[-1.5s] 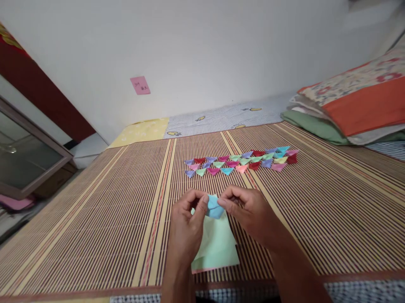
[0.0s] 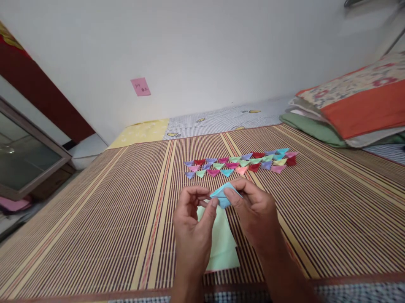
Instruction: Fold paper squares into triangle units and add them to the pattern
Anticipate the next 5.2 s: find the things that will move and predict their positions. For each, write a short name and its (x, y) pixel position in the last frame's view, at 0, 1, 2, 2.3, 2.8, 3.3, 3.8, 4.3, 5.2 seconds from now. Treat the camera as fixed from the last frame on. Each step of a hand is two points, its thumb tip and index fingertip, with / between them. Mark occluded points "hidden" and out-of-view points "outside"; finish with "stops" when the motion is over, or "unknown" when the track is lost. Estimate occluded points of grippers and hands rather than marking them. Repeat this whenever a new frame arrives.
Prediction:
light blue folded paper: (223, 195) (223, 204) (217, 200) (220, 201) (222, 203) (225, 215) (219, 192) (220, 189) (209, 201)
left hand: (216, 197)/(209, 193) (221, 199)/(224, 206) (215, 196)/(216, 202) (216, 199)/(220, 196) (217, 199)/(220, 199) (222, 207)/(218, 213) (212, 195)/(208, 203) (221, 199)/(215, 205) (207, 191)/(209, 199)
right hand: (225, 189)/(224, 195) (224, 191)/(224, 201) (219, 196)/(224, 208) (222, 196)/(222, 202) (227, 196)/(224, 200) (222, 197)/(222, 201) (216, 202)/(214, 202) (228, 192)/(231, 198) (220, 199)/(207, 197)

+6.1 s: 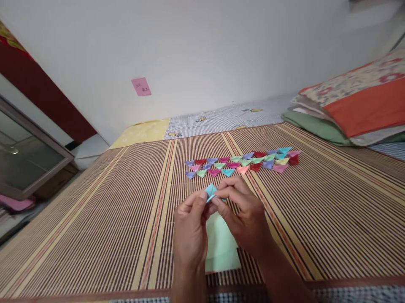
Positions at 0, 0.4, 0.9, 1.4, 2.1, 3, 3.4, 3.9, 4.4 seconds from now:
light blue folded paper: (211, 193) (212, 193) (214, 193) (212, 195) (210, 194) (209, 192) (212, 192) (219, 195) (222, 196)
left hand: (208, 190)/(211, 192) (216, 194)/(219, 189) (215, 194)/(218, 189) (209, 194)/(214, 195) (208, 192)/(212, 196) (206, 189)/(209, 196) (207, 189)/(212, 196) (215, 191)/(222, 200) (220, 196)/(222, 194)
right hand: (217, 197)/(213, 203) (222, 194)/(220, 203) (221, 196)/(221, 205) (217, 198)/(219, 204) (217, 197)/(219, 202) (220, 196)/(222, 196) (221, 195)/(224, 197) (224, 194)/(222, 190) (226, 191)/(225, 193)

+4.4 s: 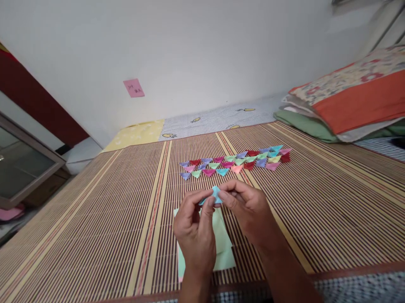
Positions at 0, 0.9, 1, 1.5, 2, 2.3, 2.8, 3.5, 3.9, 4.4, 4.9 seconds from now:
light blue folded paper: (215, 196) (215, 199) (219, 198) (223, 198) (216, 198) (218, 195) (217, 197) (211, 193) (209, 194) (217, 203) (209, 195)
left hand: (212, 197)/(214, 195) (220, 198)/(214, 197) (224, 200)/(215, 193) (217, 196)/(221, 211) (220, 198)/(220, 207) (220, 196)/(220, 205) (211, 193)/(218, 212) (214, 197)/(213, 203) (210, 196)/(211, 206) (219, 198)/(220, 209) (206, 193)/(207, 196)
right hand: (218, 191)/(217, 193) (222, 193)/(220, 201) (223, 190)/(223, 200) (225, 191)/(227, 200) (220, 192)/(221, 201) (223, 189)/(224, 198) (221, 191)/(223, 199) (218, 198)/(224, 213) (220, 195)/(225, 212) (219, 192)/(222, 203) (212, 201)/(207, 189)

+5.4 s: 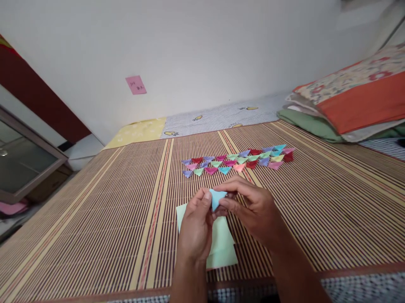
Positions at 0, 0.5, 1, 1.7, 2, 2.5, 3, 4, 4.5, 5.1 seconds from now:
light blue folded paper: (216, 198) (218, 195) (213, 199) (209, 197) (210, 192) (209, 194) (223, 196) (211, 195) (205, 197) (212, 197)
left hand: (214, 190)/(216, 195) (217, 191)/(215, 192) (213, 190)/(215, 188) (202, 188)/(207, 186) (213, 191)/(216, 192) (213, 192)/(215, 201) (233, 199)/(230, 206) (214, 190)/(214, 204) (205, 191)/(202, 196) (212, 193)/(210, 198)
right hand: (220, 198)/(214, 190) (226, 196)/(213, 190) (223, 194)/(205, 193) (214, 195)/(214, 193) (218, 192)/(214, 196) (218, 192)/(219, 199) (226, 186)/(225, 195) (215, 192)/(220, 202) (212, 203)/(212, 201) (218, 195)/(220, 206)

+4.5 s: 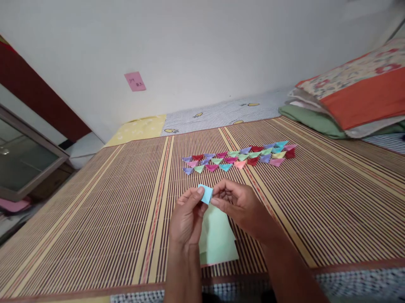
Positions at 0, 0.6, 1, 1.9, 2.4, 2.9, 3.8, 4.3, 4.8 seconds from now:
light blue folded paper: (206, 194) (213, 193) (214, 194) (215, 198) (210, 193) (209, 194) (211, 192) stops
left hand: (206, 187)/(203, 193) (213, 190)/(211, 195) (214, 190)/(211, 194) (214, 188)/(213, 200) (209, 185)/(205, 201) (209, 185)/(205, 196) (209, 189)/(206, 188) (210, 194)/(207, 188) (211, 191)/(210, 195)
right hand: (213, 200)/(213, 198) (219, 192)/(221, 203) (219, 192)/(220, 200) (217, 190)/(222, 202) (210, 197)/(220, 206) (212, 196)/(219, 208) (217, 193)/(216, 191) (215, 197)/(217, 188) (216, 192)/(217, 196)

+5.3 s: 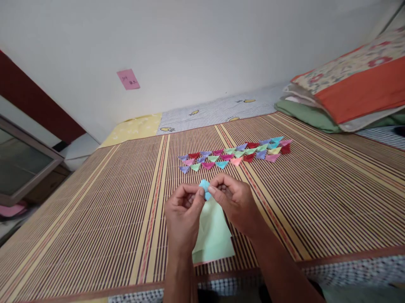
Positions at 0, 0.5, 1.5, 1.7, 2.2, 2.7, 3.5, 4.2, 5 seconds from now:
light blue folded paper: (205, 189) (205, 187) (207, 185) (207, 184) (205, 188) (212, 198) (204, 183) stops
left hand: (206, 188)/(204, 192) (206, 188)/(205, 191) (207, 187)/(203, 189) (206, 185)/(203, 186) (207, 186)/(206, 193) (219, 197)/(212, 199) (204, 186)/(203, 178) (204, 190)/(202, 183) (201, 187)/(201, 186)
right hand: (209, 187)/(211, 193) (209, 188)/(210, 193) (210, 186)/(213, 182) (211, 185)/(214, 180) (209, 186)/(213, 194) (211, 189)/(216, 193) (210, 188)/(206, 191) (214, 185)/(204, 188) (209, 186)/(207, 185)

